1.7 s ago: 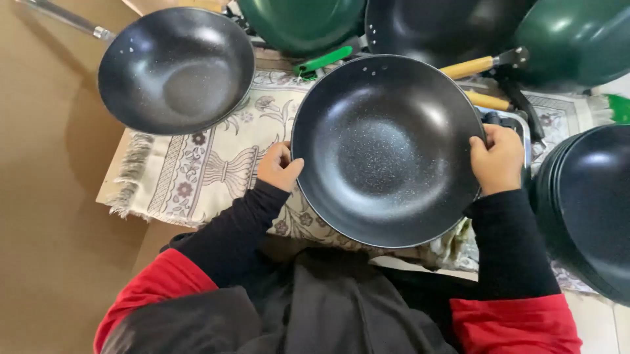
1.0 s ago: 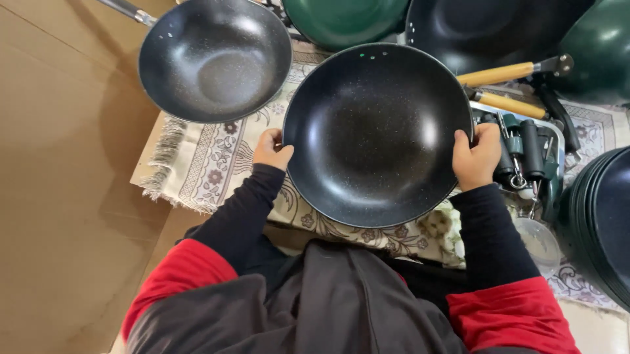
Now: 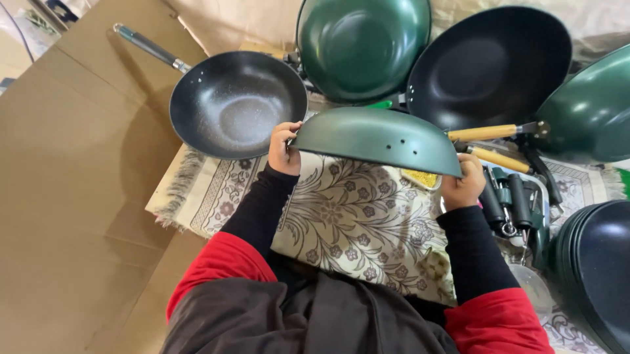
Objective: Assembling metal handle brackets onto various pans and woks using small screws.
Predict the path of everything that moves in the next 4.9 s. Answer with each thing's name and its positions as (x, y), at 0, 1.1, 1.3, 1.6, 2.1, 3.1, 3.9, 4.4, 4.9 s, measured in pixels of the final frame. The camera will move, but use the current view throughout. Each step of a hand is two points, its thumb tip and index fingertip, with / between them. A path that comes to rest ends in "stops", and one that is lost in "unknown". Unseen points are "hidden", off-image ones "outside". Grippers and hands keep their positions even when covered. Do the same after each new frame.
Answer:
green wok with dark speckled interior: (376, 141) (349, 200) (350, 200) (355, 193) (361, 186) (364, 185) (360, 185) stops
metal handle bracket: hidden hidden hidden hidden hidden (494, 186) (416, 232) (376, 246) (373, 257)
left hand: (289, 138)/(295, 137) (342, 265)/(349, 272) (339, 289)/(341, 283) (361, 257)/(371, 251) (363, 250)/(373, 243) (374, 245)/(377, 240) (365, 242)/(361, 249) (375, 254)/(377, 251) (372, 250)/(370, 249)
right hand: (450, 159)/(452, 173) (424, 204)/(419, 193) (430, 201)/(423, 194) (416, 201)/(420, 202) (465, 179)/(462, 177) (509, 196)/(517, 196) (434, 228)/(435, 223) (378, 241)/(377, 236) (384, 242)/(382, 236)

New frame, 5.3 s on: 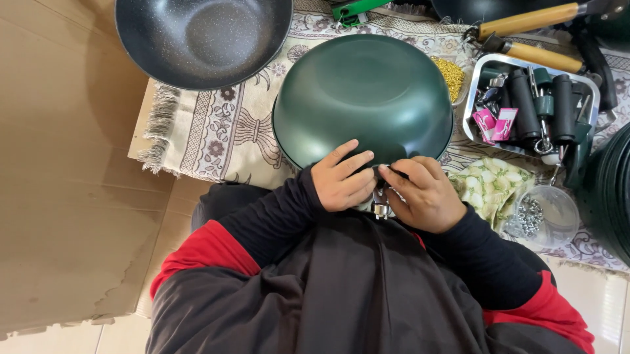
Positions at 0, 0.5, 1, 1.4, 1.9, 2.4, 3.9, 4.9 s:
green wok with dark speckled interior: (363, 106) (363, 103) (359, 102) (358, 104) (359, 103) (360, 102) (386, 98) (379, 95)
metal handle bracket: (381, 195) (380, 191) (387, 182) (401, 176) (382, 182) (384, 182) (397, 178) (392, 178)
left hand: (379, 182)/(375, 180) (375, 181)/(372, 176) (372, 171)/(360, 167) (370, 173)/(364, 164) (373, 174)/(367, 166) (373, 175)/(369, 166) (384, 168)/(388, 169) (382, 166)/(382, 167)
right hand: (383, 185)/(381, 170) (380, 195)/(379, 188) (392, 191)/(387, 186) (400, 189)/(399, 178) (383, 186)/(382, 184) (385, 186)/(383, 183) (533, 205)/(525, 202) (526, 203)/(526, 201)

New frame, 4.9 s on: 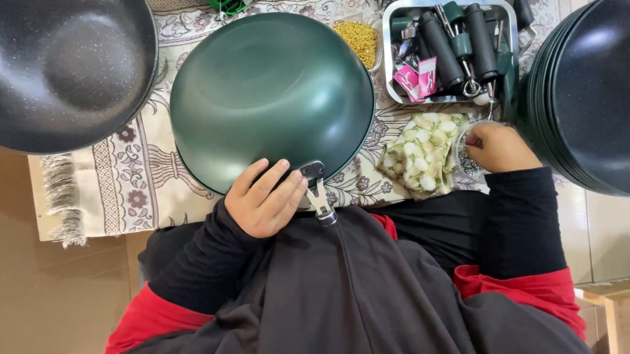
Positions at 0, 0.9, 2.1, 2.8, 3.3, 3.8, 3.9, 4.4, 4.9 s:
green wok with dark speckled interior: (272, 106) (262, 113) (255, 117) (262, 108) stops
left hand: (303, 181)/(302, 184) (297, 188)/(297, 189) (295, 178)/(295, 170) (295, 176)/(297, 167) (294, 174)/(294, 168) (293, 172)/(295, 167) (292, 173)/(295, 168) (292, 174)/(293, 169) (295, 179)/(297, 171)
right hand: (472, 149)/(472, 147) (464, 149)/(464, 145) (304, 155)/(299, 150) (341, 126)/(338, 122) (346, 131)/(341, 126) (346, 134)/(341, 129) (346, 135)/(341, 131) (349, 133)/(344, 127) (349, 143)/(344, 137)

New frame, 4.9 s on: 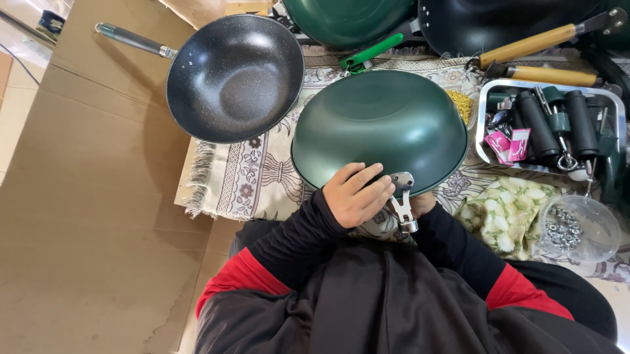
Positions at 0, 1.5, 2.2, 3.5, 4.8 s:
left hand: (391, 193)/(393, 188) (391, 191)/(393, 187) (391, 194)/(393, 189) (395, 193)/(394, 183) (396, 195)/(387, 174)
right hand: (432, 188)/(428, 181) (435, 194)/(431, 186) (404, 197)/(399, 185) (404, 176)/(404, 195) (414, 186)/(412, 205)

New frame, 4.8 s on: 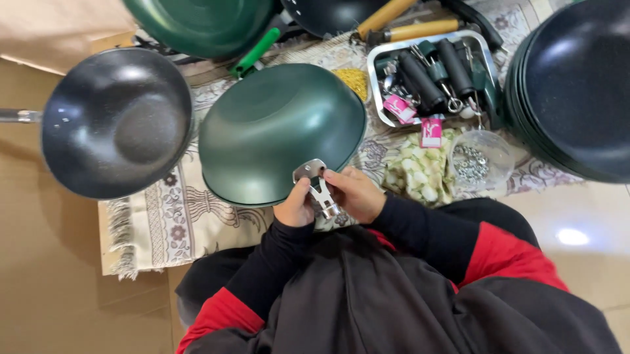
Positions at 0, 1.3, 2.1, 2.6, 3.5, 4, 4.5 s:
green wok with dark speckled interior: (282, 135) (281, 133) (282, 138) (279, 139) (281, 139) (278, 140) (271, 142)
metal handle bracket: (318, 185) (320, 188) (333, 189) (339, 190) (340, 192) (337, 193) (330, 196)
small silver nut: hidden hidden (354, 174) (317, 172) stops
left hand: (317, 184)/(302, 167) (311, 186)/(321, 170) (320, 179)/(312, 166) (326, 182)/(319, 166) (324, 179)/(317, 162) (322, 179)/(320, 165) (319, 179)/(316, 172)
right hand: (324, 172)/(329, 190) (467, 159)/(462, 162) (355, 176)/(354, 171) (323, 164)/(321, 166) (318, 172)/(315, 171) stops

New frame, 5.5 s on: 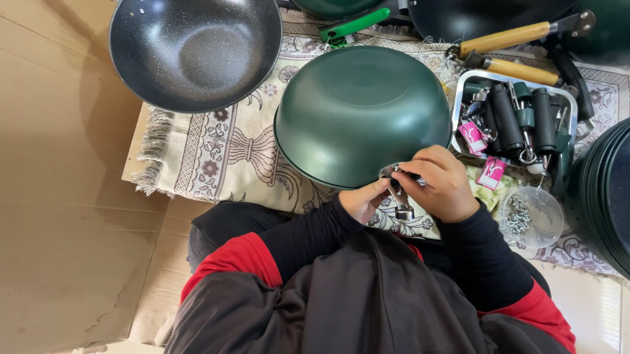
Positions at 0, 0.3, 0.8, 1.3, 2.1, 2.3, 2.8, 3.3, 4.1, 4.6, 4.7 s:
left hand: (394, 177)/(398, 165) (395, 180)/(400, 169) (395, 178)/(400, 167) (392, 177)/(396, 165) (388, 174)/(389, 156) (391, 177)/(390, 157) (389, 177)/(385, 159) (387, 180)/(387, 162) (381, 175)/(390, 166) stops

